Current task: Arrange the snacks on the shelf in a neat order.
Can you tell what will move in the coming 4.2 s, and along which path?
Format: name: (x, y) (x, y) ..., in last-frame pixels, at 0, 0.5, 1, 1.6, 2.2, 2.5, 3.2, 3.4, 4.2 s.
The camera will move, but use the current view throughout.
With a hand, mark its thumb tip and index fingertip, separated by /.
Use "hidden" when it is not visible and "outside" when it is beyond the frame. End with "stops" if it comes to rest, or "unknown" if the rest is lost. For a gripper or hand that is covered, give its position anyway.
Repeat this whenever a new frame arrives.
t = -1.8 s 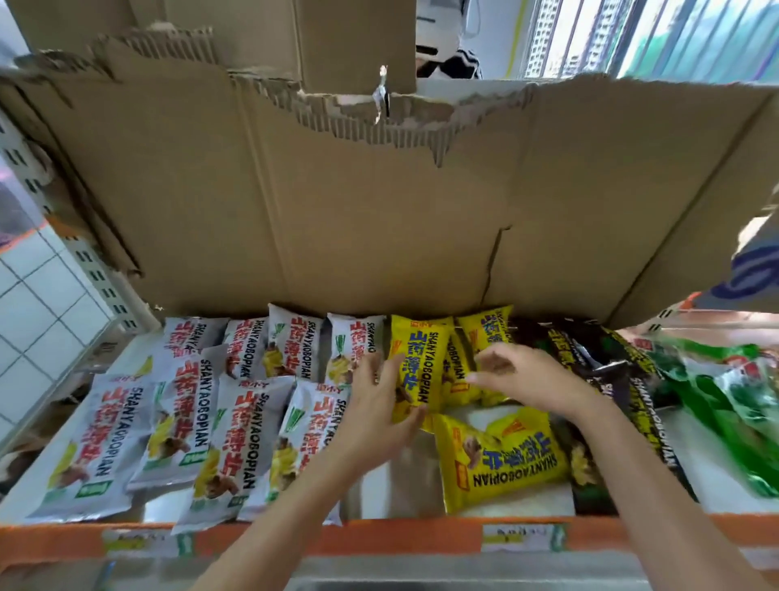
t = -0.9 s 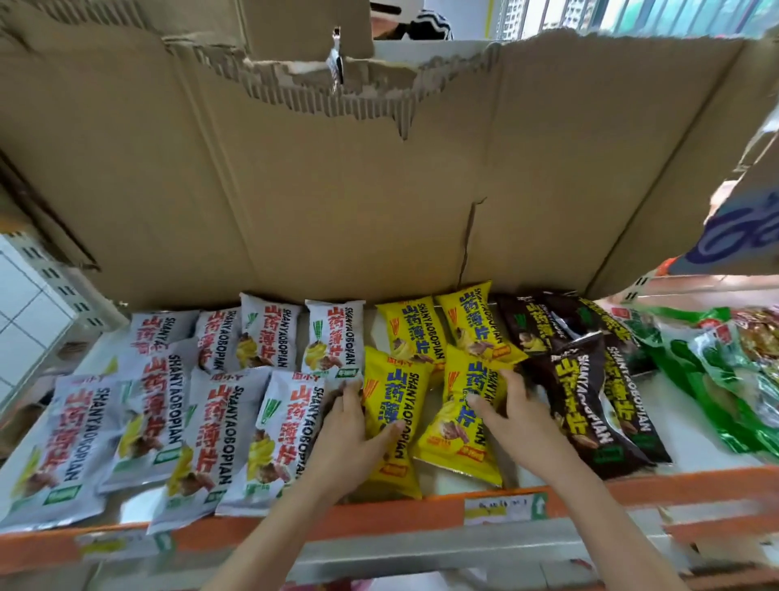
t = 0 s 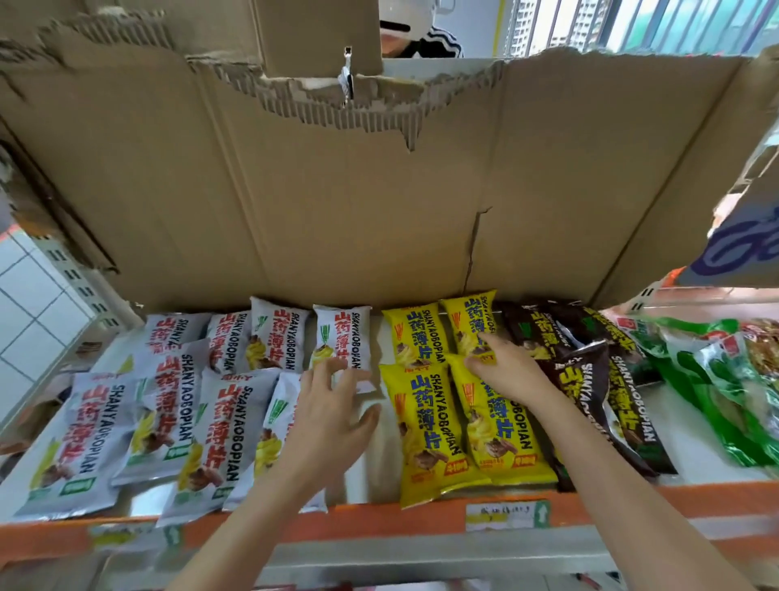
white yam chip bag: (282, 441) (325, 438) (314, 446) (308, 447) hidden hidden hidden hidden hidden
left hand: (383, 400)/(374, 375) (338, 436)/(324, 391) (170, 445)/(185, 404) (197, 428)/(209, 401) (774, 519)/(730, 501) outside outside outside/(745, 385) outside
right hand: (464, 357)/(477, 330) (344, 388)/(336, 359) (288, 456)/(286, 413) (323, 445)/(313, 414) outside outside outside outside outside

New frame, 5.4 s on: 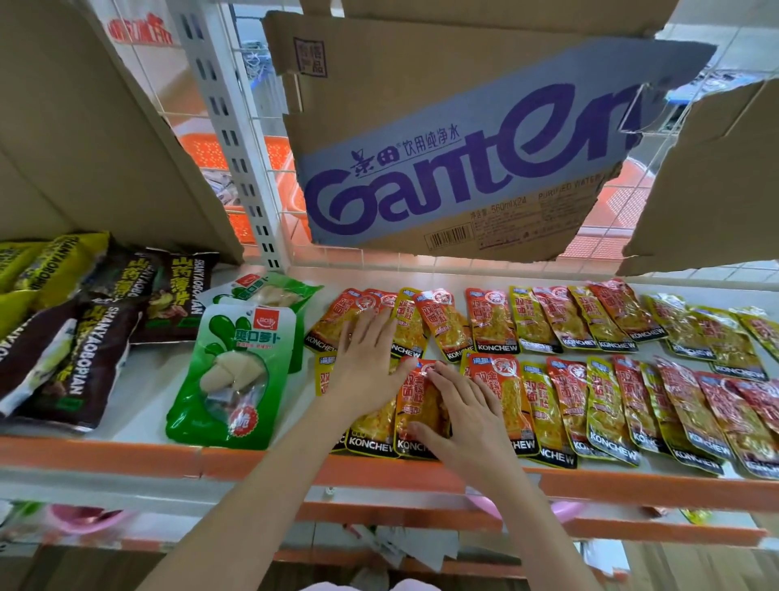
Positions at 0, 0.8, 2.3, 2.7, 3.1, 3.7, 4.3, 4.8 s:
red Konchew snack packet: (417, 408) (424, 406) (424, 406) (427, 399) (447, 330) (410, 305) stops
yellow Konchew snack packet: (408, 323) (408, 323) (383, 307) (369, 363) (388, 381) (422, 403) stops
red Konchew snack packet: (502, 400) (502, 400) (502, 400) (502, 400) (502, 400) (502, 400) (555, 403) (573, 390)
left hand: (413, 351)/(395, 309) (410, 325)/(405, 284) (380, 301)/(362, 286) (357, 373)/(371, 366) (370, 377)/(382, 371) (421, 428)/(417, 407) (489, 413)/(497, 385) (523, 340)/(505, 323)
right hand: (410, 421)/(424, 361) (413, 420)/(424, 357) (422, 386)/(460, 359) (417, 400)/(446, 386) (452, 321)/(450, 330) (495, 395)/(534, 384) (551, 391)/(563, 415) (606, 371)/(604, 378)

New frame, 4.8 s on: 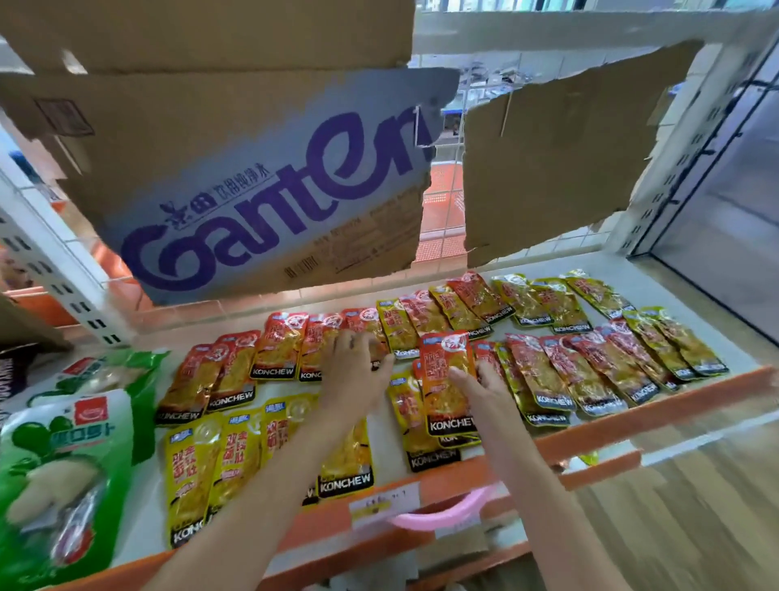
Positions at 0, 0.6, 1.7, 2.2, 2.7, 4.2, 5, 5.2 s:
red Konchew snack packet: (447, 384) (450, 341) (405, 323) stops
red Konchew snack packet: hidden (446, 400) (446, 400) (443, 386) (452, 319) (471, 307) stops
red Konchew snack packet: hidden hidden hidden hidden hidden (514, 378) (515, 376) (502, 365)
left hand: (389, 351)/(373, 338) (410, 323)/(399, 335) (390, 362)/(376, 339) (447, 383)/(421, 364) (449, 318)/(417, 291) (456, 327)/(461, 322) (531, 357)/(491, 361) (494, 345)/(483, 357)
right hand: (455, 362)/(463, 367) (457, 329)/(462, 329) (457, 390)/(456, 361) (464, 388)/(463, 364) (483, 300)/(478, 277) (516, 352)/(519, 346) (546, 353)/(541, 329) (548, 351)/(539, 330)

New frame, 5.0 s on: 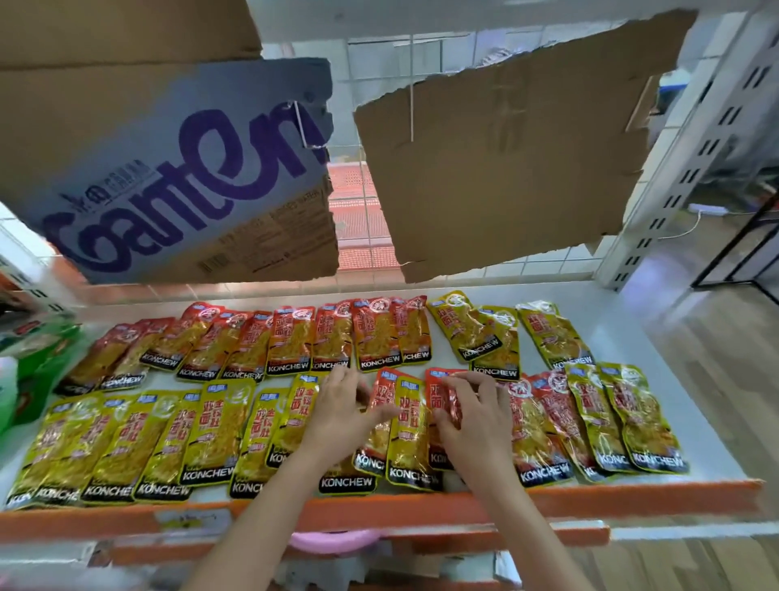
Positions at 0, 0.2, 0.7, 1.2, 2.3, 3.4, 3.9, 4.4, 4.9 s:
red Konchew snack packet: (379, 420) (360, 405) (357, 393) (473, 344) (445, 333) stops
pair of yellow Konchew packets: (480, 333) (480, 333) (480, 333) (480, 333) (512, 309) (351, 418) (351, 418) (357, 414) (360, 410)
red Konchew snack packet: hidden hidden hidden (475, 434) (475, 434) (469, 418) (514, 321) (518, 331) (518, 331)
red Konchew snack packet: (443, 414) (443, 414) (443, 414) (443, 414) (443, 414) (447, 407) (492, 335) stops
left hand: (406, 403)/(372, 396) (366, 380)/(349, 392) (342, 364)/(340, 376) (421, 342)/(419, 331) (463, 319)/(444, 302) (477, 415)/(455, 393) (432, 342)/(425, 325) (385, 411)/(323, 373) (381, 404)/(337, 365)
right hand: (435, 400)/(443, 369) (438, 398)/(441, 371) (438, 404)/(441, 387) (473, 336)/(488, 326) (524, 305)/(533, 312) (496, 410)/(487, 383) (502, 327)/(516, 315) (389, 403)/(392, 393) (385, 414)/(374, 392)

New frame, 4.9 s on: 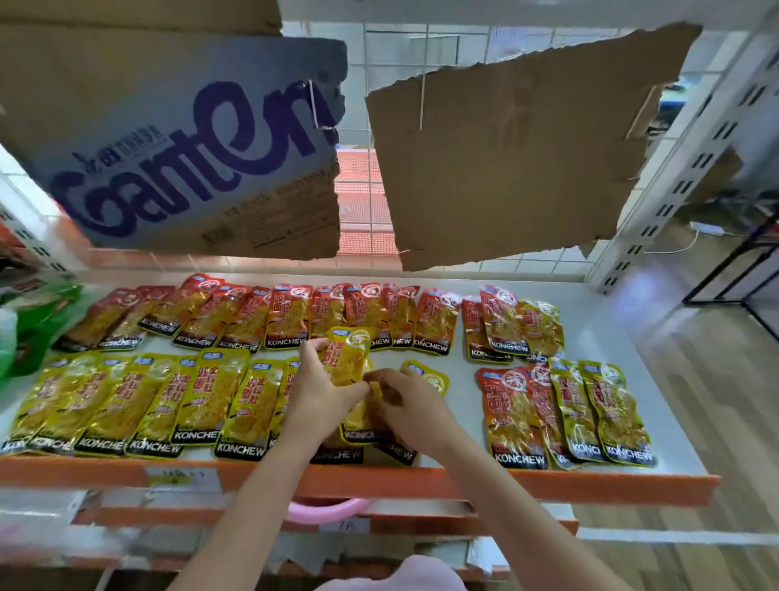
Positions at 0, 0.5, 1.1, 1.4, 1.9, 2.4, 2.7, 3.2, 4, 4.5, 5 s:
pair of yellow Konchew packets: (349, 384) (390, 402) stops
red Konchew snack packet: (503, 320) (503, 320) (503, 320) (503, 320) (503, 320) (503, 320) (486, 322) (544, 342) (492, 331) stops
pair of red Konchew packets: (523, 416) (523, 416) (523, 416) (523, 416) (523, 416) (523, 416) (523, 416) (523, 416) (541, 411) (564, 415) (474, 360)
pair of yellow Konchew packets: (602, 412) (602, 412) (602, 412) (602, 412) (602, 412) (602, 412) (602, 412) (602, 412) (602, 412) (619, 414) (534, 418)
left hand: (369, 380)/(331, 341) (414, 395)/(391, 361) (493, 361)/(501, 344) (520, 350)/(508, 313) (504, 347)/(492, 316) (529, 389)/(495, 351) (499, 341)/(450, 322) (523, 351)/(523, 368) (588, 433)/(529, 361) (590, 416)/(556, 400) (481, 369)/(471, 364)
right hand: (373, 390)/(364, 370) (490, 393)/(476, 385) (568, 359)/(570, 358) (531, 330)/(570, 335) (573, 328)/(570, 324) (578, 399)/(571, 378) (535, 391)/(527, 385) (571, 364)/(536, 371) (602, 425)/(590, 375) (608, 427)/(592, 380) (542, 405)/(525, 373)

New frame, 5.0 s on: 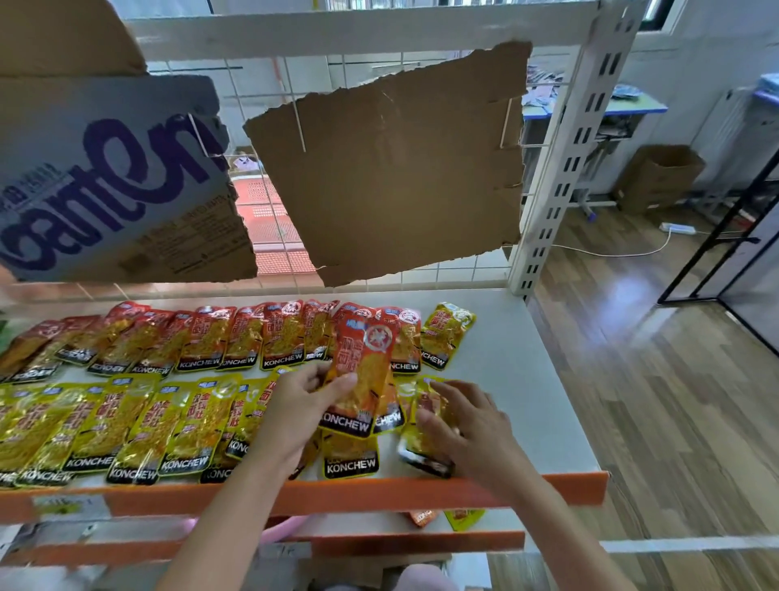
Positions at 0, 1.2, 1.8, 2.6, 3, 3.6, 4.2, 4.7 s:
pair of red Konchew packets: (363, 369) (496, 331) (462, 327) (462, 327) (462, 327) (462, 327) hidden hidden
pair of yellow Konchew packets: (428, 424) (422, 421) (422, 421) (411, 420) (414, 424) (408, 420) hidden hidden
yellow Konchew snack packet: (444, 334) (445, 326) (479, 384) (453, 413) (466, 414) (460, 420) hidden hidden
left hand: (361, 377)/(355, 373) (443, 311)/(424, 319) (405, 384)/(413, 375) (434, 439)/(416, 398) (406, 447)/(413, 402) (306, 475)/(315, 466) outside outside
right hand: (412, 409)/(422, 379) (473, 359)/(478, 328) (474, 376)/(480, 337) (441, 436)/(455, 396) (460, 438)/(471, 407) (331, 455)/(331, 452) outside outside

